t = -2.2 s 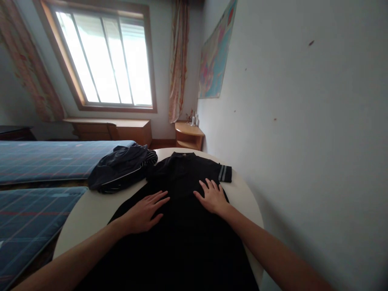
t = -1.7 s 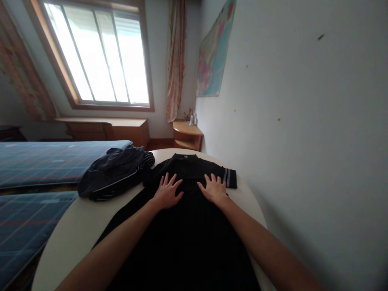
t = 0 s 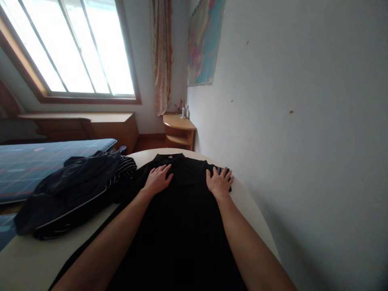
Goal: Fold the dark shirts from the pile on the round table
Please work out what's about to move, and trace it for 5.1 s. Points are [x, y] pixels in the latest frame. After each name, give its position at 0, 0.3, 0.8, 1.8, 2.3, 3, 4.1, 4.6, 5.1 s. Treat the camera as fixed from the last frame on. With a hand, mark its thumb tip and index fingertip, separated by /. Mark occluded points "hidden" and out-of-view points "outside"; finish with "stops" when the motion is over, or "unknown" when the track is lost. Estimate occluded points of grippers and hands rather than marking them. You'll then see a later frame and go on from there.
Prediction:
left hand: [172, 175]/[170, 165] [174, 177]/[171, 167] [177, 182]/[177, 173] [176, 182]/[176, 173] [185, 190]/[189, 181] [194, 201]/[198, 189] [190, 194]/[194, 182] [190, 192]/[194, 187] [181, 182]/[182, 182]
right hand: [208, 171]/[215, 169] [214, 175]/[219, 171] [218, 173]/[214, 163] [191, 183]/[190, 179] [189, 180]/[192, 172] [215, 186]/[216, 187] [196, 186]/[197, 181] [196, 210]/[198, 200] [179, 236]/[178, 205]

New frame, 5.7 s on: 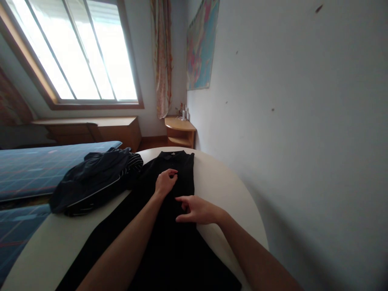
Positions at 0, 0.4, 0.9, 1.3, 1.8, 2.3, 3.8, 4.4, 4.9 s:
black polo shirt with striped cuffs: [168, 212] [165, 213] [161, 218] [154, 228] [147, 225] [153, 224] [162, 208] [162, 210] [165, 211]
left hand: [176, 176]/[177, 173] [174, 179]/[175, 175] [170, 197]/[175, 187] [167, 204]/[175, 197] [171, 283]/[183, 257] outside/[206, 265] [209, 290]/[210, 247] [204, 280]/[206, 278] [213, 290]/[219, 278]
right hand: [176, 224]/[173, 201] [174, 234]/[176, 219] [177, 249]/[174, 223] outside/[161, 272] [184, 204]/[185, 204] [187, 194]/[188, 188] [189, 188]/[189, 181] [199, 186]/[202, 185] [202, 186]/[204, 190]

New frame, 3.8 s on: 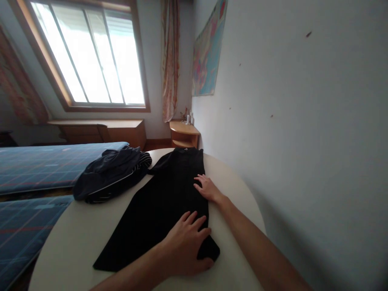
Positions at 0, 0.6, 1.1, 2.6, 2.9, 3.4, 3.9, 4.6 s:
left hand: [214, 267]/[214, 234] [209, 259]/[211, 257] [218, 266]/[222, 258] [211, 280]/[221, 247] [216, 275]/[222, 261] [214, 268]/[213, 266] [220, 267]/[222, 264] [197, 283]/[205, 260]
right hand: [194, 185]/[194, 179] [203, 183]/[206, 183] [206, 184]/[208, 187] [206, 183]/[208, 184] stops

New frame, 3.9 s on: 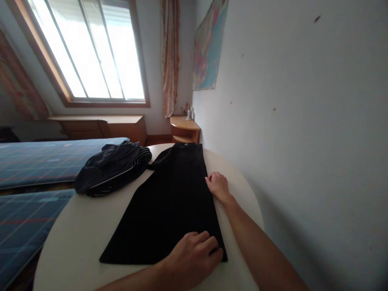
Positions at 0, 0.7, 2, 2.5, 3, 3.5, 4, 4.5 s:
black polo shirt with striped cuffs: [173, 197] [174, 196] [173, 197] [174, 197] [174, 197] [174, 197] [173, 197] [178, 215]
left hand: [217, 257]/[219, 254] [195, 271]/[203, 250] [194, 255]/[203, 252] [213, 256]/[217, 253] [220, 258]/[219, 258] [224, 263]/[225, 259] [212, 262]/[217, 227] unknown
right hand: [207, 177]/[209, 179] [208, 177]/[210, 179] [208, 177]/[210, 180] [208, 177]/[210, 180] [208, 177]/[210, 179] [207, 177]/[210, 179] [199, 180]/[199, 177] [197, 183]/[196, 177]

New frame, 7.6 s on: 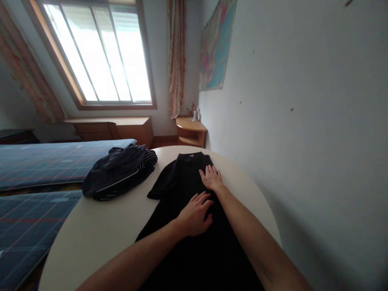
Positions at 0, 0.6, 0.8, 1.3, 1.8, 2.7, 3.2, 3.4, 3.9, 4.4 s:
black polo shirt with striped cuffs: [190, 214] [196, 206] [196, 207] [204, 207] [207, 206] stops
left hand: [211, 217]/[215, 204] [171, 185]/[174, 177] [163, 181]/[167, 178] [162, 170]/[162, 167] [167, 166]/[167, 162] [179, 169]/[175, 157] [173, 171]/[173, 160] [167, 172]/[168, 163] [166, 171]/[164, 164] [175, 155]/[176, 148]
right hand: [200, 170]/[208, 166] [210, 166]/[212, 164] [211, 166]/[210, 165] [216, 168]/[215, 167] [215, 169]/[222, 166] [186, 178]/[188, 166] [186, 180]/[186, 170] [185, 182]/[184, 172] [181, 187]/[181, 177] [181, 188]/[178, 182]

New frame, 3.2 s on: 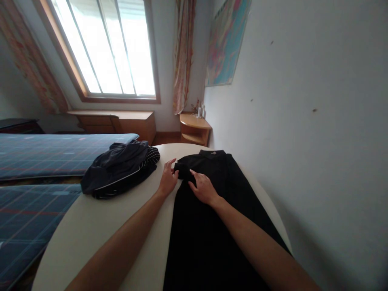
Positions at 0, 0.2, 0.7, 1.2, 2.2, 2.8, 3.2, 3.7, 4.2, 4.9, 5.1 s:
left hand: [176, 172]/[176, 160] [169, 172]/[170, 163] [168, 170]/[166, 163] [179, 154]/[179, 147] [178, 183]/[181, 183] [178, 181]/[182, 182] [174, 181]/[179, 181] [179, 181]/[178, 180] [181, 182]/[182, 180] stops
right hand: [189, 182]/[190, 171] [188, 184]/[187, 173] [184, 189]/[184, 178] [184, 190]/[181, 183] [202, 175]/[201, 172] [191, 159]/[188, 156] [187, 160]/[186, 156] [182, 166]/[184, 161] [180, 168]/[188, 162] [188, 166]/[184, 162] [185, 165]/[184, 162]

